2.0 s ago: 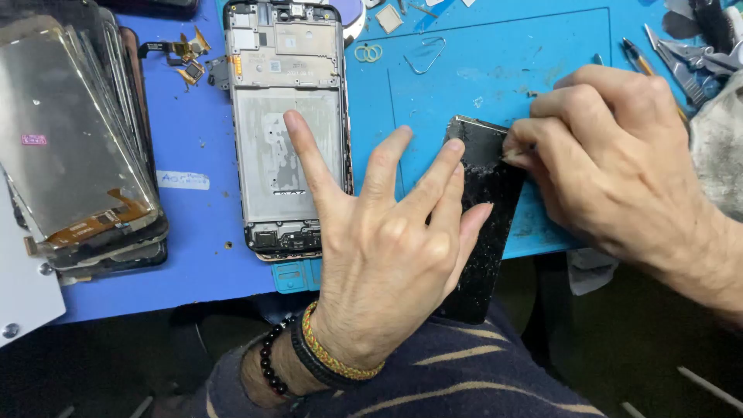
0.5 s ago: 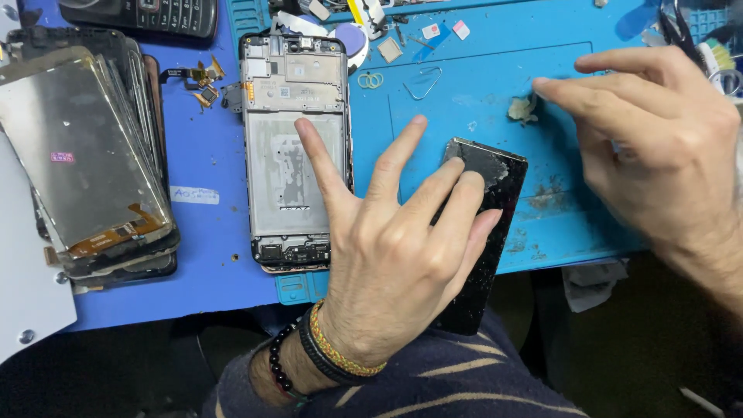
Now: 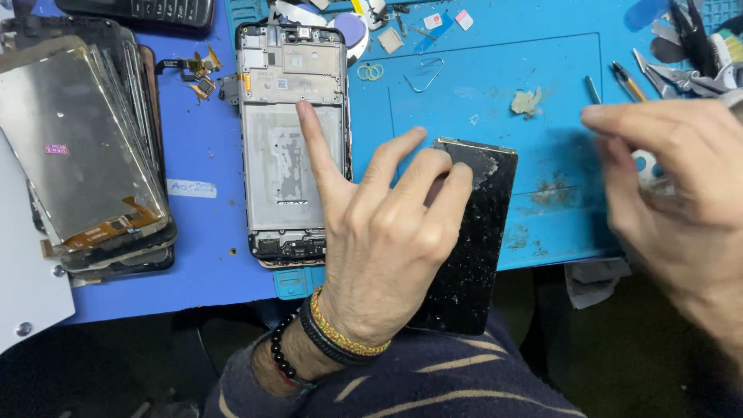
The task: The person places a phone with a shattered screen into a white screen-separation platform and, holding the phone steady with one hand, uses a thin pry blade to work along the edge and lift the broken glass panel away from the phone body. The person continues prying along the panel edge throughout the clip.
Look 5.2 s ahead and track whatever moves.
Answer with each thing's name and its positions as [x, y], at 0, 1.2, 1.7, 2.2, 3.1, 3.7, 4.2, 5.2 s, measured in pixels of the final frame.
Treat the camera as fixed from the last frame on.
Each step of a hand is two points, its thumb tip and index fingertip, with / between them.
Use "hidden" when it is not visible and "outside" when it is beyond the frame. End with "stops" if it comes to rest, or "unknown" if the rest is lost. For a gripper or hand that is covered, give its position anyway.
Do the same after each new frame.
cracked black phone screen: [470, 238] hidden hidden outside outside hidden hidden hidden
right hand: [604, 134]/[599, 122] [478, 328]/[461, 311] unknown

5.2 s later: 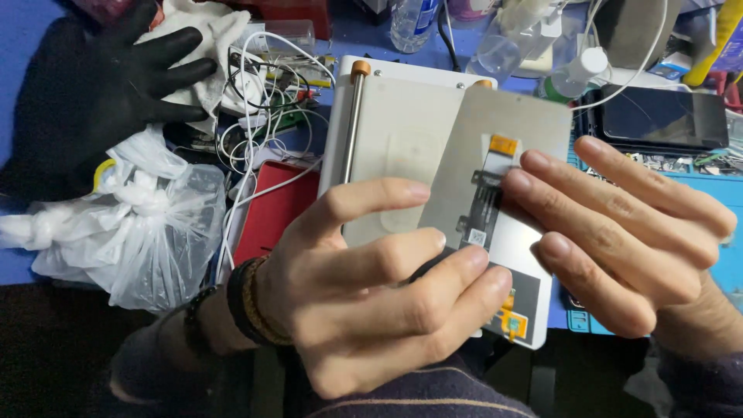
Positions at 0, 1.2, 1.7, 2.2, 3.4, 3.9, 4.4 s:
cracked black phone screen: [493, 215] [417, 191] [413, 187] [420, 191] [433, 196] [369, 217] [369, 217]
left hand: [436, 294]/[482, 288] [405, 165]/[409, 95] [410, 196]/[412, 106] [413, 195]/[421, 115] [423, 189]/[435, 127] [333, 281]/[329, 226] [392, 238]/[433, 197]
right hand: [530, 234]/[541, 226] [459, 190]/[476, 136] [553, 158]/[559, 140] [531, 184]/[531, 161] [459, 218]/[444, 167] unknown

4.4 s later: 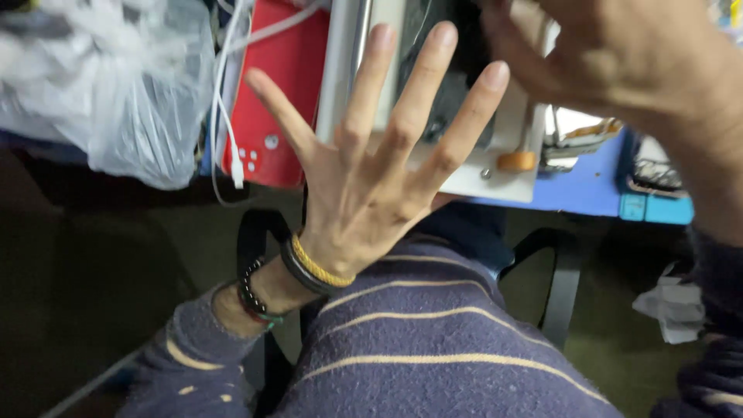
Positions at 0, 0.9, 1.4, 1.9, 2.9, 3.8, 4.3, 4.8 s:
cracked black phone screen: [447, 64] [482, 16] [478, 25] [481, 26] [481, 47] [463, 58] [488, 11] outside
left hand: [423, 144]/[491, 81] [476, 133]/outside [466, 93]/outside [481, 97]/outside [441, 76]/outside [453, 114]/outside [460, 36]/outside outside
right hand: [491, 23]/[488, 4] [524, 72]/outside [534, 84]/outside [520, 99]/[512, 8] [518, 101]/outside [502, 3]/outside outside outside

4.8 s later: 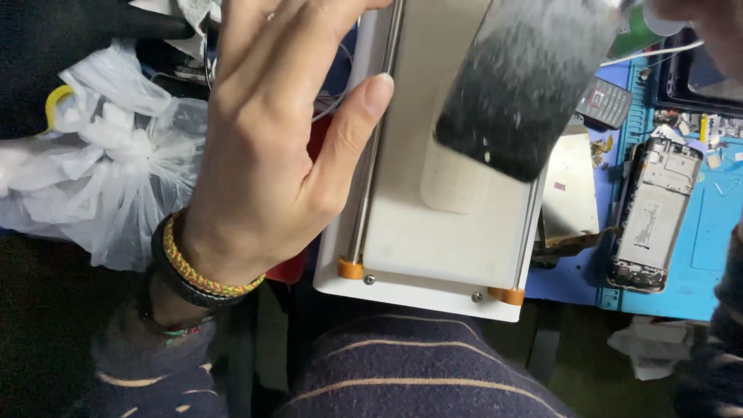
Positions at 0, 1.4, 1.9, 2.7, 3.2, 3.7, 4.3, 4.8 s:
cracked black phone screen: [528, 70] [473, 128] [476, 126] [480, 126] [551, 127] [433, 135] [491, 140] [536, 148]
left hand: [355, 100]/[368, 13] [446, 236]/[462, 105] [463, 191]/[462, 60] [478, 179]/[459, 88] [550, 259]/[532, 78] [380, 202]/[420, 110] [433, 267]/[505, 140] [471, 240]/[496, 173]
right hand: outside/[687, 33] [510, 34]/[535, 17] [504, 199]/[494, 122] [497, 219]/[483, 138] outside outside outside outside

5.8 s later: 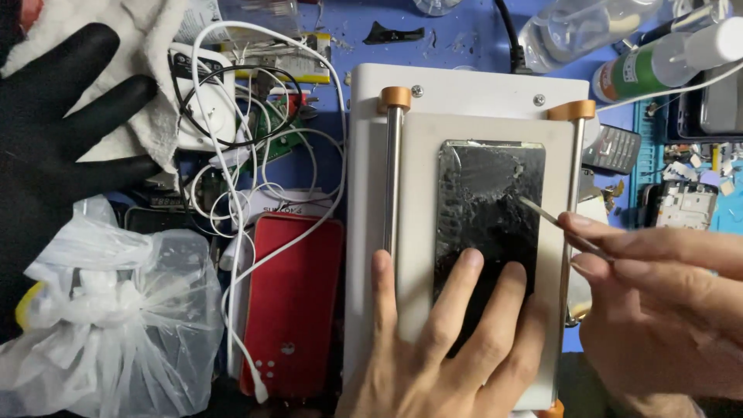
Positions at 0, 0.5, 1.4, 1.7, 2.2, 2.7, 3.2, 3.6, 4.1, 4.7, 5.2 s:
cracked black phone screen: [488, 253] [464, 259] [456, 252] [456, 251] [455, 251] [454, 250] [457, 250] [462, 250] stops
thin metal pry blade: [598, 252] [559, 311] [558, 288] [556, 283] [554, 283] [555, 281] [560, 279] [571, 300] [561, 299] [567, 305] [568, 307]
left hand: [522, 349]/[528, 303] [502, 357]/[495, 297] [531, 391]/[492, 298] [503, 357]/[490, 311] [496, 348]/[485, 314] [493, 354]/[481, 323] [494, 349]/[481, 322] [494, 345]/[477, 322] [501, 356]/[472, 322] [535, 394]/[474, 323] [539, 410]/[475, 326]
right hand: [593, 252]/[615, 252] [505, 269]/[539, 275] [493, 237]/[531, 251] [498, 245]/[532, 255] [496, 238]/[530, 249] [498, 245]/[524, 248] [504, 252]/[532, 247] [513, 266]/[530, 251] [511, 257]/[530, 257] [516, 270]/[531, 257] [526, 283]/[516, 255]

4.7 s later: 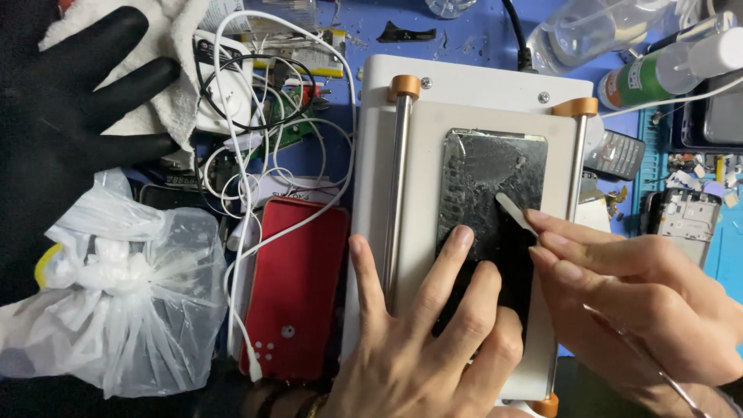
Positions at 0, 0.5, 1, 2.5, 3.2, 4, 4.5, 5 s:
thin metal pry blade: [599, 312] [594, 312] [590, 298] [595, 304] [604, 318] [602, 312] [596, 313] [594, 314]
left hand: [548, 399]/[489, 318] [550, 415]/[489, 322] stops
right hand: [544, 268]/[565, 257] [547, 282]/[543, 252] [532, 246]/[564, 262] [539, 260]/[572, 261] [540, 270]/[561, 257] [548, 277]/[564, 262] [537, 276]/[550, 256] [545, 276]/[564, 261]

